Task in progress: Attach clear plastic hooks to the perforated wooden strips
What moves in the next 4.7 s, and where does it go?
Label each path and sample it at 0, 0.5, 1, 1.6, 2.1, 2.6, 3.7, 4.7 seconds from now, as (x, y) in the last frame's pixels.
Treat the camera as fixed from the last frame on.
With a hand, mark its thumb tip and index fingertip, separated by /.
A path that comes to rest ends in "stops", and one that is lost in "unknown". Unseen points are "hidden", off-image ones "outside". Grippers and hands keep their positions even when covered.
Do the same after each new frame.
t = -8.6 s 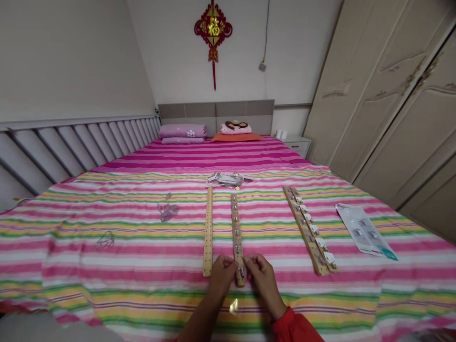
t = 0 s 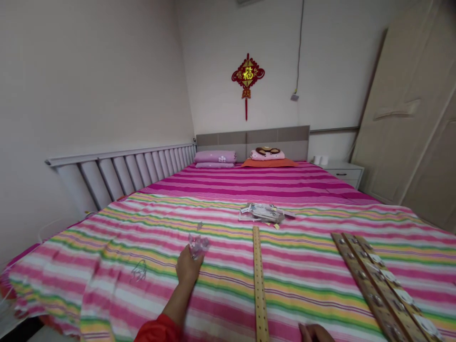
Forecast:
clear plastic adhesive hook: hidden (194, 253) (205, 263) (257, 315) (265, 319) (263, 293) (257, 230) (256, 233)
left hand: (201, 252)/(193, 247) (197, 253)/(194, 249) (209, 265)/(206, 259) (259, 308)/(257, 312) (257, 311)/(261, 308) (261, 290)/(259, 291) (253, 230)/(253, 233) unknown

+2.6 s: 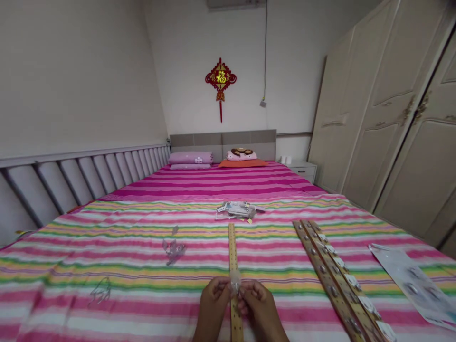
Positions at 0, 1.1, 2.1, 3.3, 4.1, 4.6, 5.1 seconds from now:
clear plastic adhesive hook: (236, 284) (231, 228) stops
clear plastic adhesive hook: hidden hidden hidden (170, 260) (180, 272) (182, 272) (184, 272)
left hand: (234, 282)/(233, 284) (229, 229)/(228, 231) unknown
right hand: (238, 285)/(240, 289) (235, 229)/(235, 231) (238, 234)/(241, 240) (244, 269)/(244, 269) (235, 266)/(235, 269) (188, 269)/(182, 274) (188, 268)/(187, 276)

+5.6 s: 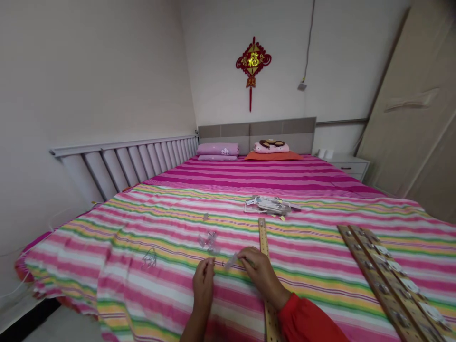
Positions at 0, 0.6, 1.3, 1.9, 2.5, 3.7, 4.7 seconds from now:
clear plastic adhesive hook: (232, 261) (255, 271) (267, 238) stops
left hand: (213, 260)/(217, 260) (252, 266)/(249, 268) (265, 233)/(261, 234) (263, 232)/(260, 233) (261, 231)/(259, 232) (228, 246)/(227, 246) (196, 244)/(193, 241)
right hand: (241, 257)/(235, 261) (261, 263)/(258, 263) (271, 238)/(270, 241) (268, 233)/(271, 241) (268, 232)/(271, 239) (276, 261)/(275, 268) (275, 270)/(273, 277)

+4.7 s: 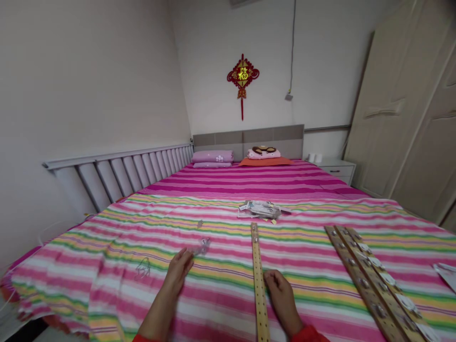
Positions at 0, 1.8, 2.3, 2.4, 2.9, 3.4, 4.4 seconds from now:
clear plastic adhesive hook: hidden (199, 270) (217, 267) (225, 266) (242, 284) (248, 272) (257, 253)
left hand: (190, 251)/(187, 248) (197, 278)/(196, 268) (190, 274)/(194, 267) (184, 274)/(188, 268) (243, 286)/(239, 283) (244, 273)/(243, 276) (255, 250)/(253, 251)
right hand: (265, 272)/(264, 279) (198, 272)/(199, 277) (220, 263)/(223, 270) (226, 262)/(230, 271) (244, 278)/(245, 286) (259, 285)/(251, 279) (261, 250)/(265, 257)

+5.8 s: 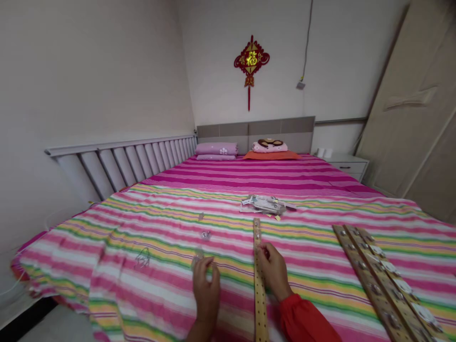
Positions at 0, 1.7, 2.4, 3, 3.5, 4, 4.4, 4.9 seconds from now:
clear plastic adhesive hook: (196, 262) (198, 275) (243, 285) (248, 302) (259, 320) (260, 284) (260, 269) (259, 268)
left hand: (215, 263)/(214, 259) (192, 255)/(194, 260) (219, 284)/(219, 278) (235, 294)/(237, 283) (257, 314)/(255, 317) (257, 282)/(254, 286) (257, 267)/(254, 269) (255, 264)/(255, 267)
right hand: (258, 248)/(257, 252) (210, 272)/(205, 277) (251, 289)/(252, 298) (263, 301)/(267, 313) (263, 299)/(269, 312) (266, 281)/(267, 293) (265, 266)/(270, 278) (264, 263)/(268, 274)

